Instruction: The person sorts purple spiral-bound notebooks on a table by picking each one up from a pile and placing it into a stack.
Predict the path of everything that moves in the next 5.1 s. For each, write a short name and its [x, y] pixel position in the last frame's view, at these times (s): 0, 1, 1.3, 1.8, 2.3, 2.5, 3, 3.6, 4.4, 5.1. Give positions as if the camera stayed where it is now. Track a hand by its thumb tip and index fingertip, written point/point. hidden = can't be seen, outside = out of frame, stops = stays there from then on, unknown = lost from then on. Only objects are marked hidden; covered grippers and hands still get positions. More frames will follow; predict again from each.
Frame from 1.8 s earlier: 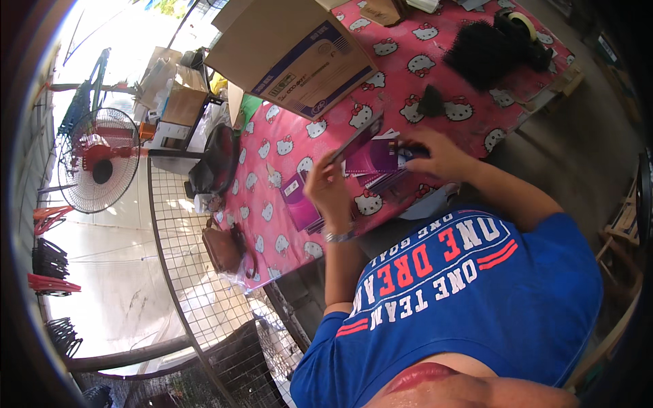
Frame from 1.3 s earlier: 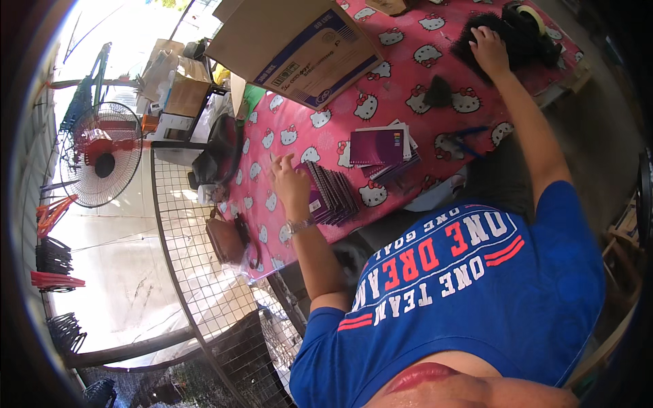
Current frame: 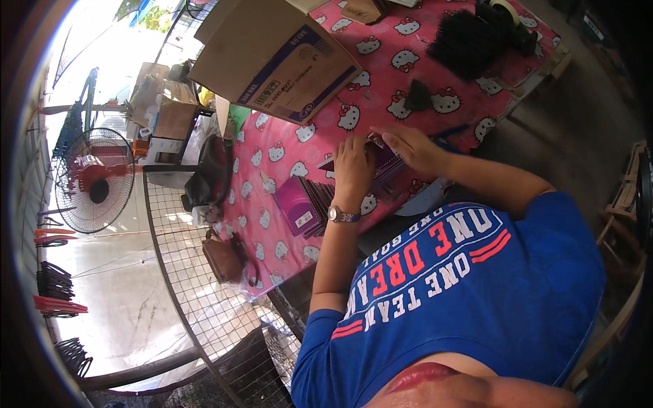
dark green pad: [418, 97] [418, 97] [410, 102] [373, 133] [376, 122] [367, 126] [413, 100] stops
blue-handled pliers: [448, 138] [448, 138] [448, 138] [448, 138] [448, 138] [448, 138] [448, 138] [365, 161] [375, 175] [437, 146]
purple spiral notebook: [369, 160] [370, 163] [369, 159] [370, 162] [369, 156] [371, 154] [372, 150] [368, 136] [351, 135] [294, 196]
left hand: [369, 149]/[365, 140] [371, 154]/[366, 142] [373, 151]/[369, 142] [374, 157]/[363, 147] [359, 156]/[348, 147] [359, 154]/[348, 146] [355, 151]/[347, 146] [348, 152]/[343, 147] [340, 160]/[336, 158] [321, 198]/[311, 194]
right hand: [383, 140]/[374, 128] [377, 150]/[370, 135] [406, 109]/[400, 88] [385, 143]/[370, 144] [386, 131]/[367, 134] [380, 125]/[361, 131] [413, 115]/[402, 88] [374, 170]/[361, 150] [365, 176]/[355, 161] [458, 35]/[460, 27]

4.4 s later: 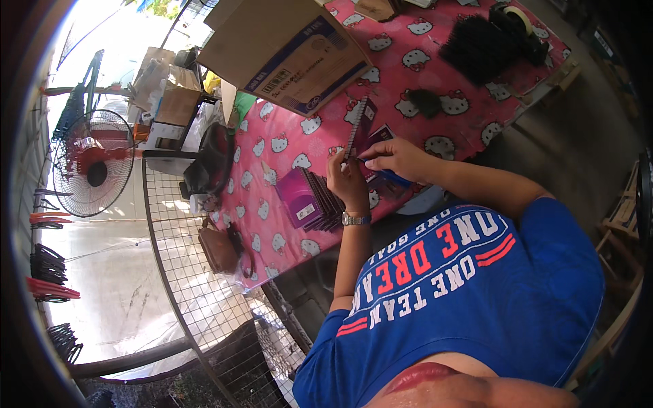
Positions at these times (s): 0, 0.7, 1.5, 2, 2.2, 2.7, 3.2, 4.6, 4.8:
dark green pad: [424, 102] [424, 102] [424, 102] [424, 102] [424, 102] [424, 102] [424, 102] [394, 127] [379, 131]
blue-handled pliers: [386, 171] [450, 146] stops
purple spiral notebook: [361, 130] [299, 188] [295, 198] stops
purple spiral notebook: [379, 143] [379, 143] [381, 151] [381, 150] [381, 150] [380, 150] [382, 153] [380, 158] [375, 156]
left hand: [347, 154]/[343, 152] [325, 191]/[315, 187] [387, 144]/[375, 141] [387, 142]/[375, 144] [386, 142]/[374, 142] [383, 145]/[372, 139] [382, 157]/[375, 147] [380, 156]/[369, 141] [370, 155]/[356, 144]
right hand: [372, 172]/[363, 156] [474, 40]/[476, 32] [463, 25]/[456, 20] [405, 127]/[387, 127] [408, 131]/[387, 131] [393, 133]/[381, 128] [392, 139]/[384, 128] [405, 128]/[377, 137] [385, 136]/[364, 137]

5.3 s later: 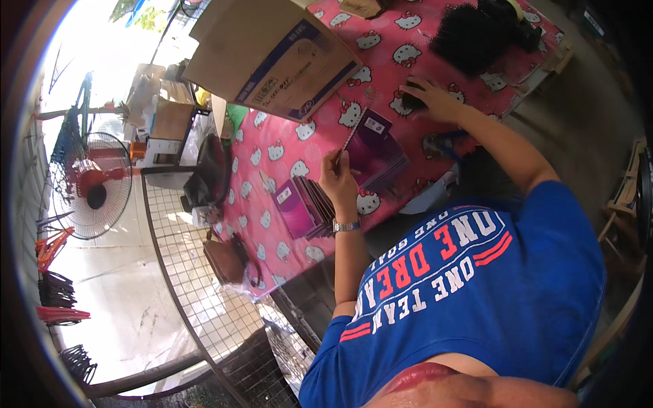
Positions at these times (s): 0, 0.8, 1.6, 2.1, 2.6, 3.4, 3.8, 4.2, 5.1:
blue-handled pliers: [445, 144] [366, 171] [438, 147] stops
purple spiral notebook: [368, 143] [369, 141] [293, 213] stops
left hand: [346, 153]/[342, 151] [348, 163]/[343, 155] [280, 188]/[277, 181] [391, 172]/[387, 158] [369, 150]/[366, 140] [379, 148]/[375, 142] stops
right hand: [417, 119]/[405, 90] [377, 178]/[360, 155] [439, 103]/[438, 90] [447, 60]/[453, 52] [419, 73]/[408, 65] [408, 128]/[392, 129] [400, 136]/[387, 135] [406, 127]/[387, 129] [400, 144]/[396, 140]

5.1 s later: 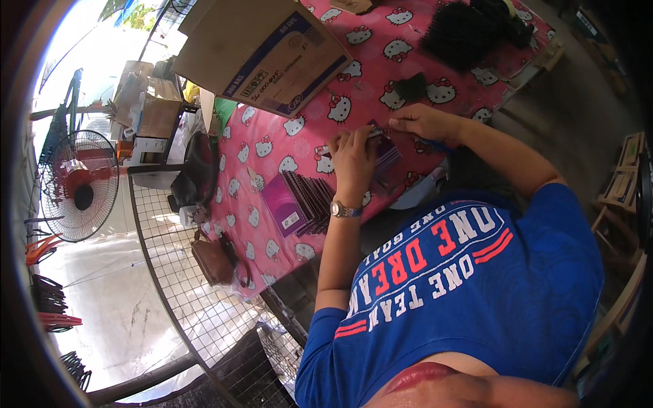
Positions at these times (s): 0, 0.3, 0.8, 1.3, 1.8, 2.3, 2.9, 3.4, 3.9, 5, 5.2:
dark green pad: [410, 88] [410, 88] [395, 88] [377, 111] [363, 115] [367, 107] [412, 87] stops
blue-handled pliers: [432, 143] [432, 143] [432, 143] [432, 143] [432, 143] [432, 143] [426, 132] [364, 150] [404, 131] [433, 137] [433, 137]
purple spiral notebook: [370, 148] [368, 146] [361, 156] [369, 148] [366, 145] [366, 140] [361, 128] [361, 120] [282, 166] [279, 205] [279, 205]
left hand: [375, 139]/[370, 130] [378, 145]/[374, 134] [373, 150]/[358, 140] [368, 145]/[358, 133] [358, 144]/[345, 135] [356, 142]/[343, 136] [341, 136]/[336, 134] [343, 142]/[340, 139] [281, 195]/[276, 191] [374, 165]/[375, 151] [361, 147]/[359, 135]
right hand: [394, 135]/[389, 131] [388, 135]/[381, 121] [396, 99]/[391, 83] [397, 126]/[377, 118] [376, 118]/[354, 122] [375, 117]/[363, 116] [425, 146]/[420, 120] [370, 160]/[356, 135] [403, 147]/[394, 127] [445, 47]/[439, 41] [439, 50]/[435, 43]

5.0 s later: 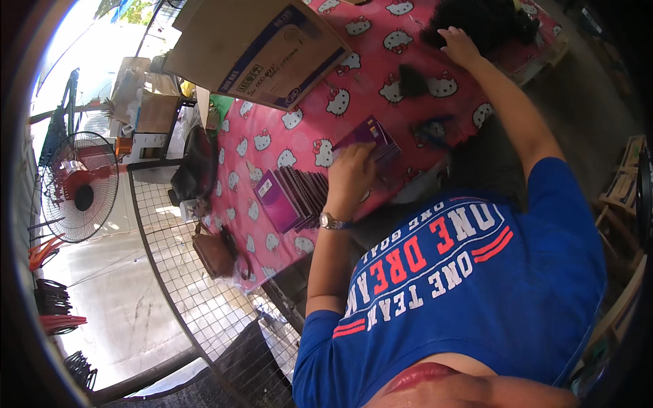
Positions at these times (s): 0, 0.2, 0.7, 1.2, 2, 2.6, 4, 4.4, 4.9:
dark green pad: [412, 82] [412, 82] [412, 82] [412, 82] [412, 82] [412, 82] [368, 116] [379, 94] [399, 87]
purple spiral notebook: [364, 141] [364, 144] [369, 143] [371, 146] [370, 145] [373, 144] [364, 149] [363, 142] [359, 123]
left hand: [373, 162]/[374, 147] [359, 144]/[357, 131] [368, 142]/[362, 134] [366, 140]/[362, 133] [367, 140]/[363, 134] [377, 140]/[368, 127] [353, 149]/[342, 139] [350, 146]/[339, 138] [340, 140]/[336, 136]
right hand: [447, 40]/[440, 34] [440, 43]/[436, 36] [393, 126]/[378, 126] [385, 132]/[377, 132] [388, 129]/[374, 122] [382, 131]/[370, 114] [381, 124]/[356, 121] [389, 115]/[375, 107] [430, 157]/[421, 125]

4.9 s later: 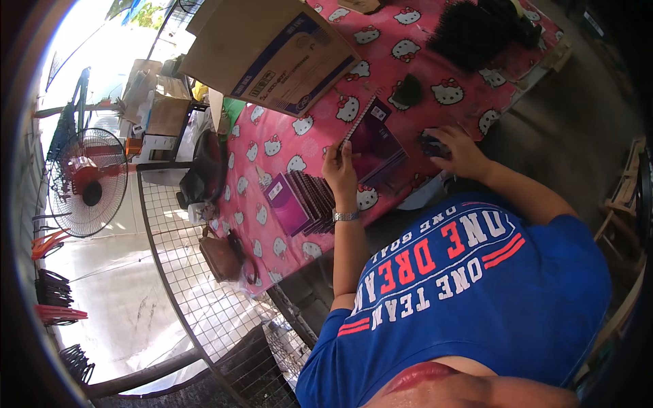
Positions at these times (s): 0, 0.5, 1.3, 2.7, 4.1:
blue-handled pliers: [434, 146] [398, 150] [415, 134] [450, 123] [450, 123]
purple spiral notebook: [368, 128] [366, 132] [300, 172] [286, 203] [286, 203]
left hand: [349, 144]/[346, 140] [352, 149]/[353, 149] [284, 179]/[281, 170] [363, 161]/[362, 150] [370, 152]/[366, 140]
right hand: [437, 161]/[428, 130] [416, 164]/[408, 132] [425, 151]/[414, 125] [422, 90]/[411, 74] [390, 140]/[378, 130]

